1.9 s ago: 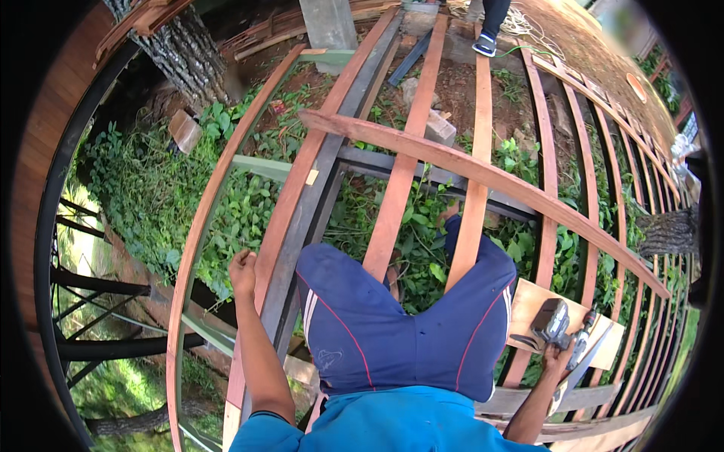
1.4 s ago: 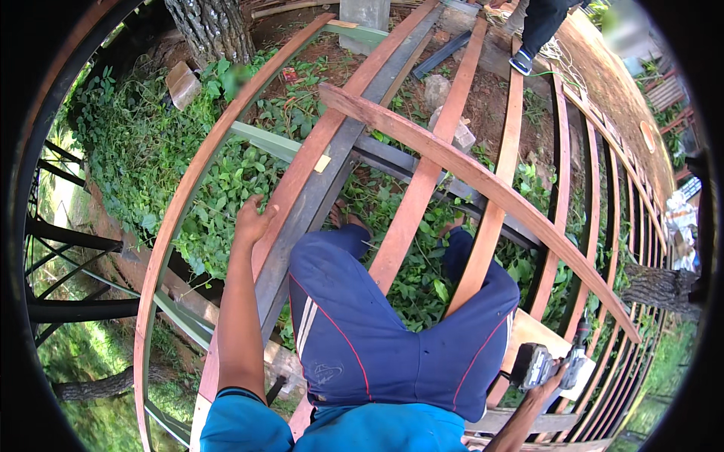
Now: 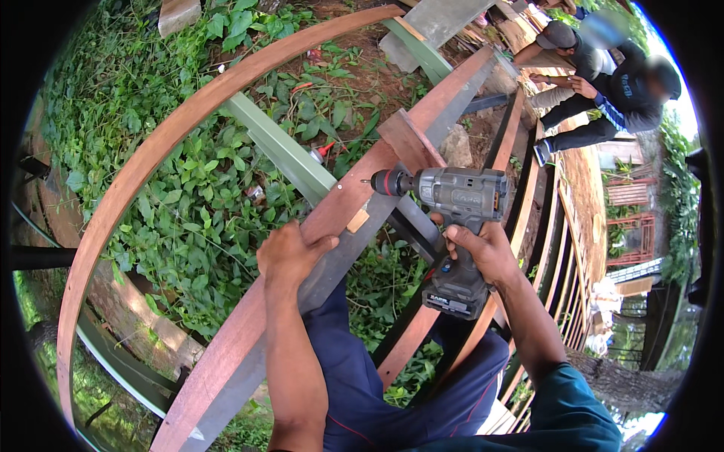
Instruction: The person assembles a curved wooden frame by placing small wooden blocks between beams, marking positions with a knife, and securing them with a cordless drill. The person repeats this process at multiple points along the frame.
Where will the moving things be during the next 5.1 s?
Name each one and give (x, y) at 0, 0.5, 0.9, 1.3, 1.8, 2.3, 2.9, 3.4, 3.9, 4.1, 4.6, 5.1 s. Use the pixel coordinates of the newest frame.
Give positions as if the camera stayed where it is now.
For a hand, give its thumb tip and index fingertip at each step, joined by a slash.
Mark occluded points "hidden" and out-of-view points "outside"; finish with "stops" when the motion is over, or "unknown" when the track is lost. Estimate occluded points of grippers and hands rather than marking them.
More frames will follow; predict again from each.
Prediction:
grey cordless drill: (458, 220) (442, 207) (432, 179) (429, 172) (428, 161) (454, 312) (466, 370) (500, 395) (491, 412) (496, 425) (497, 446) (501, 443)
left hand: (336, 244)/(298, 241) (338, 244)/(301, 240) (339, 243)/(300, 237) (341, 241)/(299, 238) (341, 241)/(300, 237) (330, 244)/(292, 238) (285, 233)/(256, 226) (297, 220)/(271, 206) (313, 246)/(293, 198) (324, 278)/(297, 227) (353, 403)/(346, 362) (494, 371)/(532, 337)
right hand: (445, 230)/(438, 216) (426, 221)/(420, 208) (422, 208)/(413, 169) (420, 198)/(415, 175) (419, 188)/(409, 152) (450, 328)/(433, 309) (470, 386)/(449, 369) (513, 408)/(486, 387) (496, 420)/(479, 399) (501, 431)/(481, 425) (506, 447)/(489, 441) (507, 444)/(502, 434)

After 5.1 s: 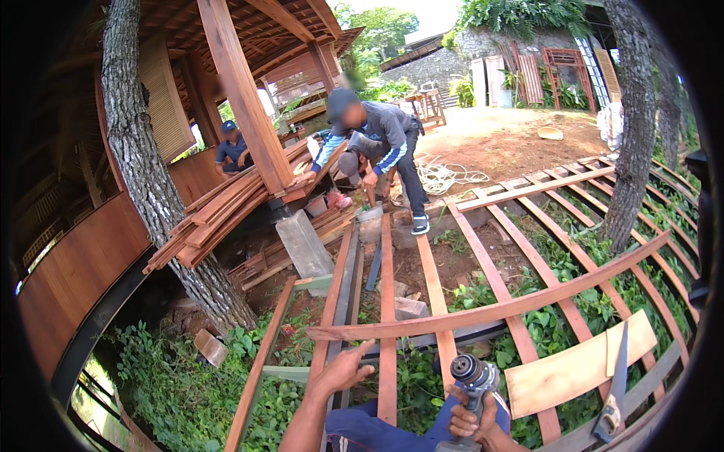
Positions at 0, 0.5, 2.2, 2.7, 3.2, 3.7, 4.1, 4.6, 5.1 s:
grey cordless drill: (474, 395) (486, 397) (399, 391) (391, 363) (350, 340) (332, 343) (311, 338) (310, 334) (308, 332)
left hand: (370, 368)/(372, 340) (316, 219)/(317, 186) (363, 424)/(347, 417) (324, 388)/(303, 391) (328, 386)/(322, 396) stops
right hand: (495, 390)/(448, 391) (502, 393)/(465, 392) (409, 385)/(383, 396) (388, 365)/(388, 364) (342, 345)/(353, 346) (328, 352)/(332, 349) (317, 345)/(311, 342) stops

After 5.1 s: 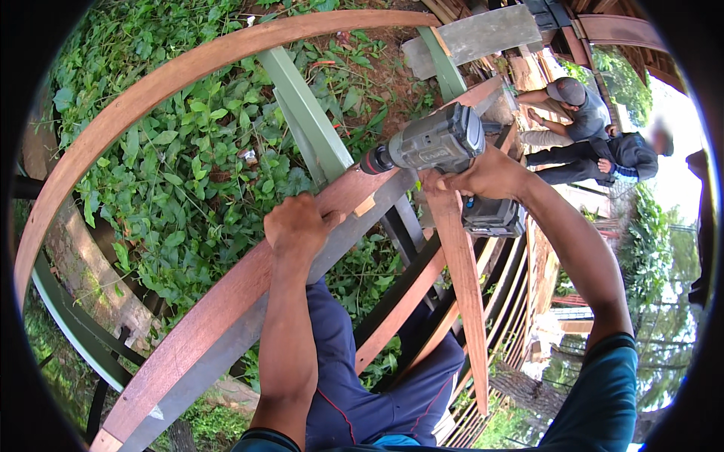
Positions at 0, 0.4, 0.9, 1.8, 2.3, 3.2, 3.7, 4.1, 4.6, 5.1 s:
grey cordless drill: (456, 160) (455, 163) (464, 168) (441, 232) (455, 336) (428, 413) (418, 394) (414, 403) (424, 403) (445, 398)
left hand: (344, 218)/(306, 211) (343, 218)/(305, 211) (340, 210)/(304, 200) (337, 215)/(307, 184) (347, 204)/(342, 164) (325, 193)/(337, 164) (323, 182)/(335, 171) (322, 202)/(338, 182) (237, 205)/(231, 175) (195, 260)/(188, 243)
right hand: (446, 186)/(434, 163) (447, 190)/(437, 170) (445, 185)/(463, 191) (443, 222)/(431, 212) (464, 339)/(444, 322) (439, 414)/(419, 406) (420, 399)/(409, 389) (422, 402)/(408, 396) (432, 401)/(420, 400) (449, 390)/(435, 387)

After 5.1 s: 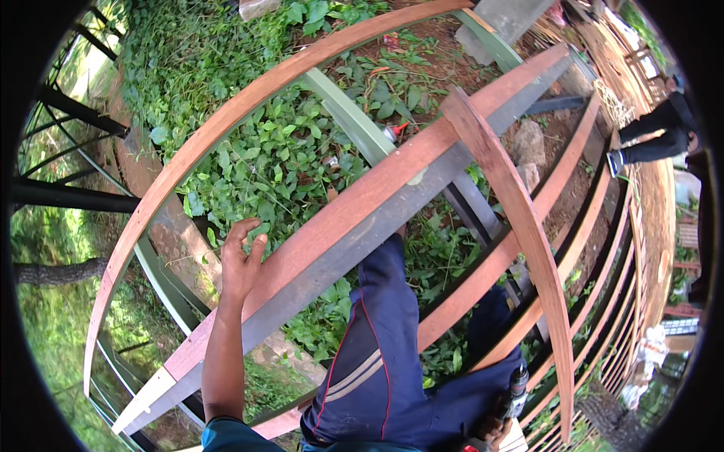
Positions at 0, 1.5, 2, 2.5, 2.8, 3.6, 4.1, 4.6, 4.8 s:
grey cordless drill: (509, 412) (493, 382) (495, 384) (493, 386) (494, 386) (474, 407) (471, 421) stops
small pale wooden block: hidden hidden (292, 150) (388, 143) (397, 143) (420, 209) (412, 192) (419, 184) (418, 182)
left hand: (262, 236)/(258, 223) (303, 215)/(301, 209) (281, 157)/(282, 155) (391, 140)/(389, 136) (402, 144)/(399, 138) (401, 203)/(409, 194) (390, 198)/(394, 190) (389, 193)/(397, 188) (387, 189)/(396, 184)
right hand: (517, 404)/(502, 398) (493, 362)/(476, 364) (495, 374)/(477, 377) (496, 385)/(479, 389) (496, 392)/(479, 396) (481, 421)/(463, 418) (480, 435)/(462, 428) (483, 440)/(465, 430) (484, 440)/(467, 429)

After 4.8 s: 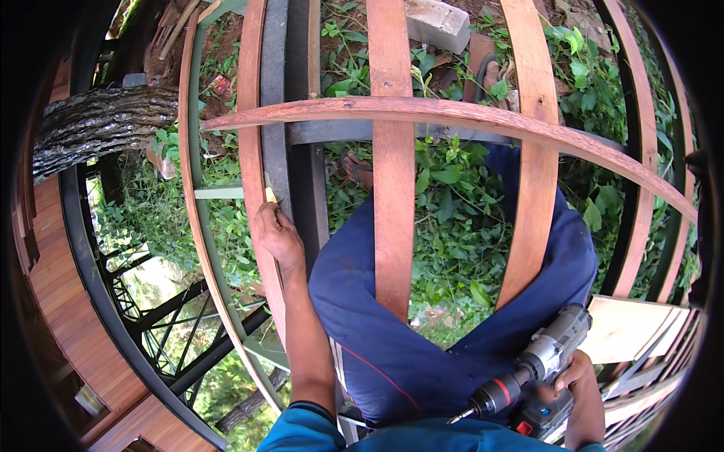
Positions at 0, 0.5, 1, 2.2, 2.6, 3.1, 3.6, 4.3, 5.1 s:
grey cordless drill: (550, 364) (552, 364) (550, 361) (547, 365) (545, 369) (549, 366) (579, 384) (618, 319) (628, 350)
left hand: (277, 211)/(275, 203) (279, 206)/(268, 205) (281, 211)/(275, 205) (261, 204)/(270, 178) (265, 207)/(266, 174) (253, 202)/(260, 177) (292, 216)/(267, 186) (343, 326)/(315, 297) (292, 213)/(259, 196)
right hand: (561, 391)/(536, 377) (561, 390)/(541, 384) (562, 386)/(541, 377) (560, 387)/(535, 374) (556, 394)/(530, 373) (558, 394)/(536, 391) (582, 390)/(575, 375) (632, 322)/(627, 313) (582, 336)/(588, 331)

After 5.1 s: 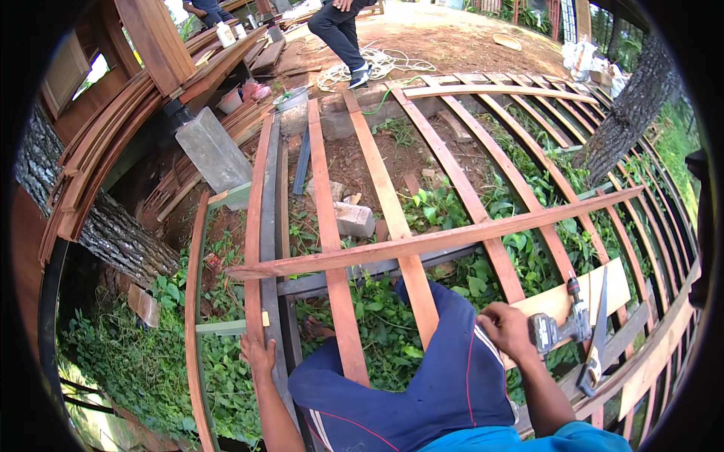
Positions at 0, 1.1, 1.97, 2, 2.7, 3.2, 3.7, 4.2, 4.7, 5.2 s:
small pale wooden block: (266, 319) (268, 320) (247, 315) (246, 315) (250, 323) (249, 325) (246, 324) (247, 325) (248, 325) hidden
left hand: (276, 342)/(251, 332) (255, 338)/(244, 331) (277, 330)/(265, 344) (276, 330)/(265, 344) (278, 333)/(264, 344) (274, 333)/(262, 346) (269, 336)/(259, 346) (249, 328)/(248, 329) (250, 326)/(253, 331) (251, 324)/(260, 331)
right hand: (480, 320)/(485, 317) (277, 332)/(275, 318) (247, 309)/(246, 311) (247, 310)/(246, 311) (252, 312)/(246, 319) (255, 313)/(246, 321) (251, 309)/(244, 319) (249, 323)/(247, 320) (244, 321)/(246, 317) (242, 322)/(254, 315)

